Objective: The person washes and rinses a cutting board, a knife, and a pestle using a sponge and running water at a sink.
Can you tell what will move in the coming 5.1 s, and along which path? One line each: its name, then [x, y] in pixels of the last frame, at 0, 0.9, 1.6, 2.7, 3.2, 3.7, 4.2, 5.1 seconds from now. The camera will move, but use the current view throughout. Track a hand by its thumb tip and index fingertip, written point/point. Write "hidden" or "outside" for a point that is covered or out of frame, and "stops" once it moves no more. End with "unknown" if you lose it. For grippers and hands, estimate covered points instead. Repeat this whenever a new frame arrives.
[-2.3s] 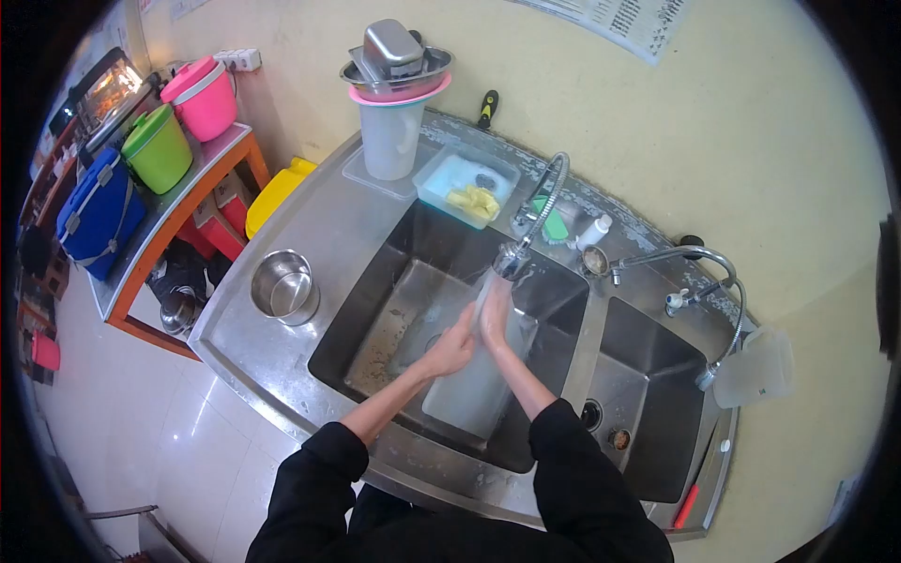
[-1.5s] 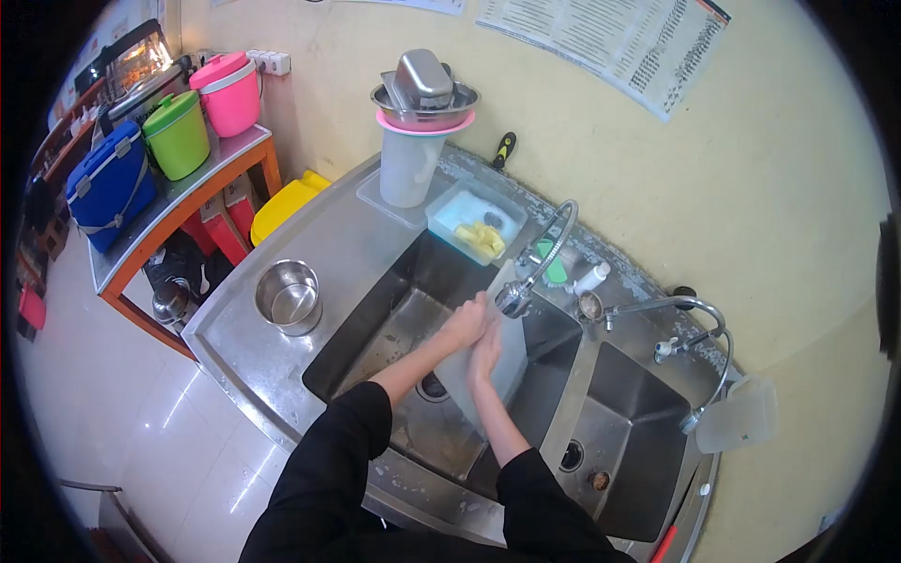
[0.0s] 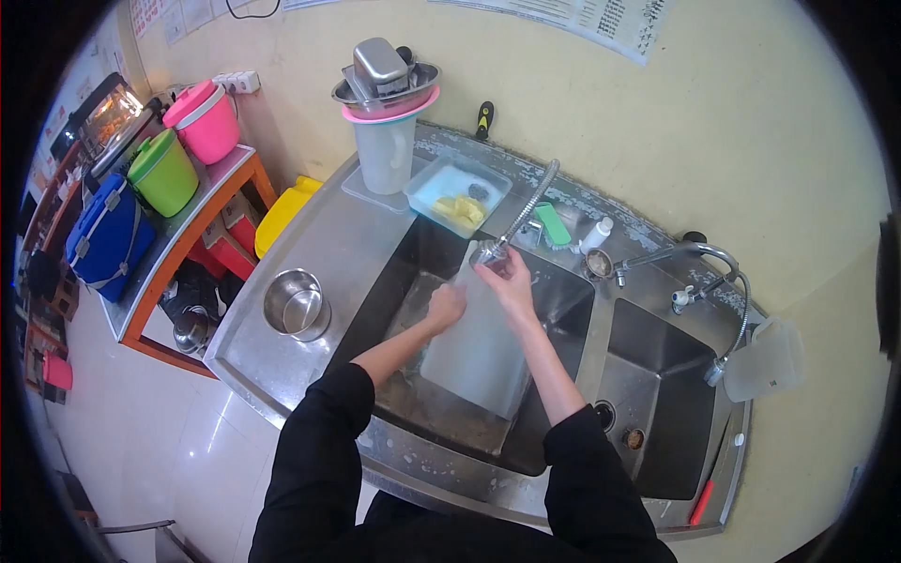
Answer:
white plastic cutting board: [479, 345] [494, 329] [462, 345] [447, 323] [461, 379] [462, 330] [469, 337] [507, 330]
left hand: [459, 287]/[454, 299] [461, 279]/[463, 271] [426, 329]/[423, 299] [414, 333]/[439, 299] [463, 420]/[495, 405] [436, 344]/[413, 322] [432, 342]/[427, 336] [467, 296]/[437, 285]
right hand: [480, 266]/[497, 248] [454, 317]/[463, 299] [458, 298]/[471, 286] [528, 317]/[499, 336] [529, 404]/[515, 398] [503, 371]/[494, 367] [520, 376]/[526, 369] [497, 285]/[487, 289]

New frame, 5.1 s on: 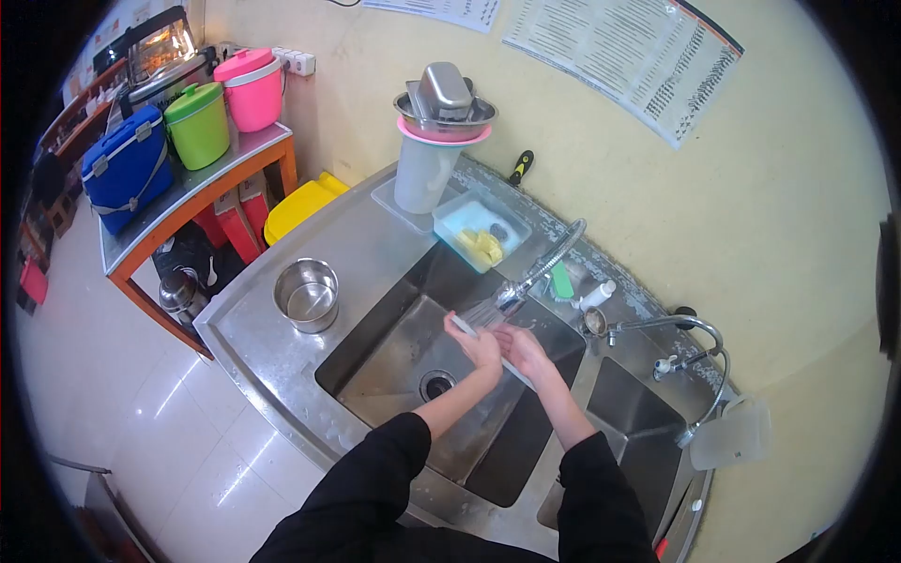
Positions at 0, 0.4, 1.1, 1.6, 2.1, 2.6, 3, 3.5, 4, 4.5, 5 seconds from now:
white plastic cutting board: [507, 365] [513, 361] [487, 369] [467, 375] [467, 377] [451, 391] [428, 379] [404, 396] [517, 413] [558, 430] [484, 394]
flexible chrome faucet with spray head: [510, 297] [510, 294] [549, 320] [571, 328] [540, 315] stops
left hand: [477, 325]/[451, 310] [469, 303]/[463, 301] [435, 320]/[474, 321] [411, 325]/[445, 329] [454, 380]/[446, 364] [436, 404]/[437, 392] [422, 388]/[427, 376] [349, 341]/[358, 336] [415, 371]/[422, 371] [490, 354]/[475, 365] [428, 294]/[427, 293]
right hand: [505, 322]/[494, 323] [509, 293]/[510, 273] [548, 326]/[544, 305] [570, 334]/[564, 310] [537, 324]/[544, 300] [531, 324]/[527, 317] [454, 363]/[448, 351] [516, 382]/[504, 397] [627, 438]/[621, 438] [645, 466]/[643, 467] [604, 471]/[589, 472]

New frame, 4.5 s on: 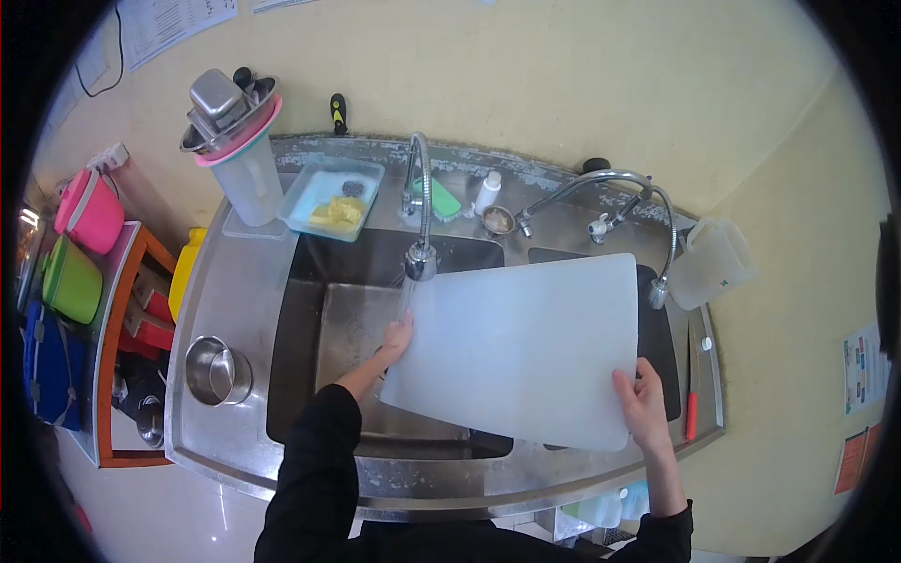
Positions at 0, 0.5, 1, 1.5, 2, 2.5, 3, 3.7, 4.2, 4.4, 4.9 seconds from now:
white plastic cutting board: [518, 349] [416, 362] [475, 241] [749, 109] [675, 126] [666, 173] [670, 192] [659, 187] stops
red-handled knife: [691, 387] [691, 387] [691, 387] [691, 387] [691, 387] [691, 387] [691, 387] [677, 401] [408, 318] [417, 314] [414, 307]
left hand: [409, 311]/[405, 328] [285, 317]/[281, 318] outside unknown
right hand: [617, 374]/[616, 372] [579, 384]/[564, 392] [613, 363]/[595, 369] [771, 240]/[741, 221] [695, 208]/[663, 204] [712, 227]/[684, 216] [700, 377]/[713, 367] [700, 451]/[702, 436] [427, 344]/[429, 347] [420, 317]/[420, 324] [429, 295]/[423, 293]

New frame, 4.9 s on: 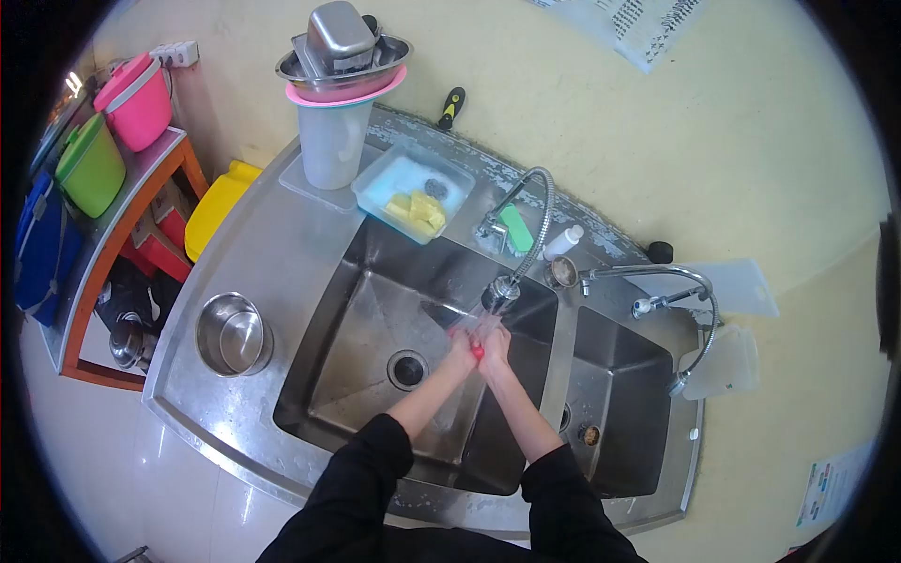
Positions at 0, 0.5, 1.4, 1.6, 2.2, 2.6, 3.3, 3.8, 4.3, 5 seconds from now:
red-handled knife: [458, 328] [425, 358] [417, 371] [441, 335] [443, 330] [378, 348] [408, 367] [374, 351] [362, 366] [370, 354]
yellow sponge: [425, 211] [425, 211] [425, 211] [425, 211] [408, 206] [420, 176] [394, 404] [375, 374] [371, 396] [368, 387]
flat yellow sponge: [404, 210] [404, 210] [404, 210] [404, 210] [400, 212] [413, 180] [387, 410] [366, 379] [361, 399] [358, 389]
left hand: [466, 322]/[478, 320] [427, 371]/[425, 385] [423, 388]/[424, 398] [460, 346]/[464, 344] [434, 335]/[448, 343] [364, 364]/[382, 370] [388, 387]/[399, 384] [373, 389]/[381, 392] [349, 386]/[373, 397] [353, 390]/[378, 399]
right hand: [485, 325]/[480, 321] [437, 345]/[439, 344] [471, 312]/[458, 314] [483, 319]/[470, 314] [411, 209]/[409, 190] [413, 192]/[413, 175] [376, 419]/[386, 410] [372, 383]/[372, 376] [353, 408]/[358, 398] [363, 402]/[365, 385]

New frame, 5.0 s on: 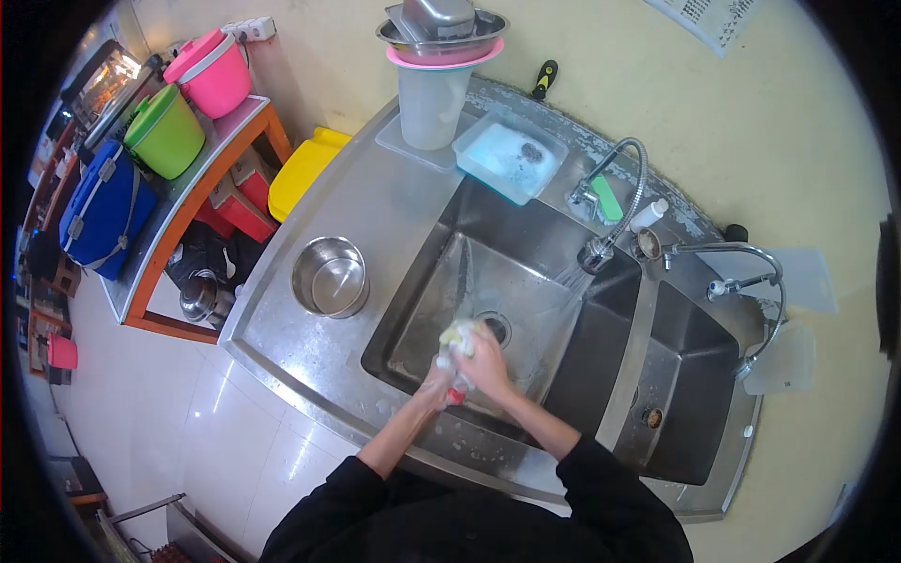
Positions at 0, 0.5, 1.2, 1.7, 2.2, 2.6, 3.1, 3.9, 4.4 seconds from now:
red-handled knife: [463, 307] [472, 342] [452, 329] [460, 314] [454, 334] [455, 348] [458, 309] [480, 310] [474, 329]
yellow sponge: [460, 336] [465, 320] [493, 239] [456, 315] [477, 283] [515, 234] [475, 361] [494, 354] [514, 373]
flat yellow sponge: [450, 338] [457, 326] [489, 256] [444, 319] [467, 287] [509, 234] [474, 343] [488, 343] [517, 356]
left hand: [445, 338]/[468, 350] [451, 351]/[465, 380] [440, 370]/[435, 382] [457, 380]/[447, 377] [457, 379]/[444, 368] [447, 406]/[441, 399] [462, 346]/[479, 341] [479, 351]/[494, 353] [487, 362]/[484, 348]
right hand: [457, 349]/[460, 333] [460, 330]/[459, 315] [485, 229]/[496, 231] [443, 340]/[445, 321] [459, 293]/[483, 271] [507, 256]/[519, 238] [459, 383]/[462, 355] [478, 368]/[480, 351] [495, 382]/[506, 355]

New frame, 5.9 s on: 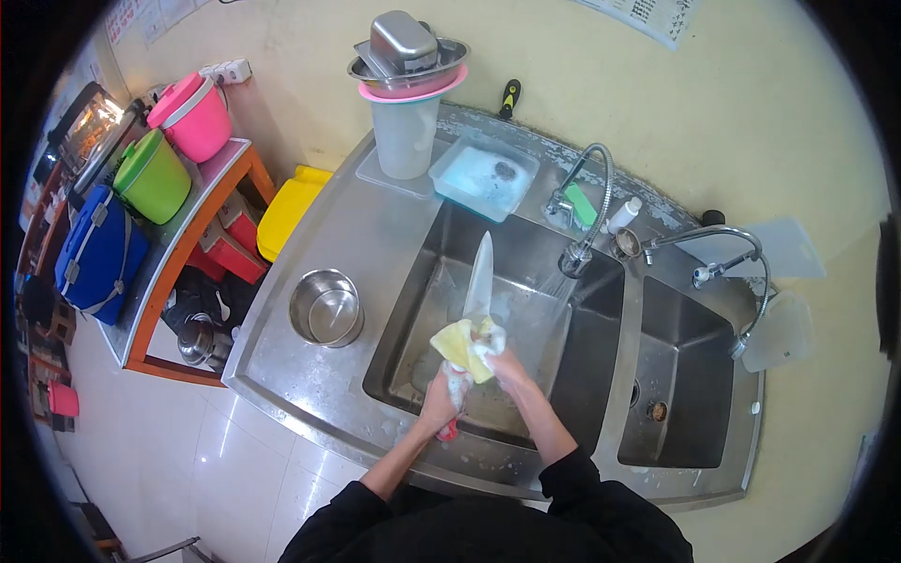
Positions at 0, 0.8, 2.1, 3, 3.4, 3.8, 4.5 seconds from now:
red-handled knife: [476, 303] [482, 310] [465, 316] [464, 309] [457, 322] [453, 346] [424, 354]
yellow sponge: [486, 336] [506, 310] [494, 271] [485, 360] [454, 334] [463, 298] [488, 161]
flat yellow sponge: [459, 348] [475, 352] [448, 350] [445, 342] [414, 348] stops
left hand: [466, 381]/[463, 371] [464, 394]/[465, 392] [446, 399]/[446, 392] [450, 387]/[450, 381] [444, 380]/[440, 374] [442, 391]/[437, 382] [416, 395]/[413, 395]
right hand: [471, 342]/[472, 333] [495, 305]/[497, 299] [495, 274]/[495, 271] [468, 352]/[464, 347] [464, 345]/[464, 340] [471, 328]/[468, 322] [494, 176]/[503, 159]

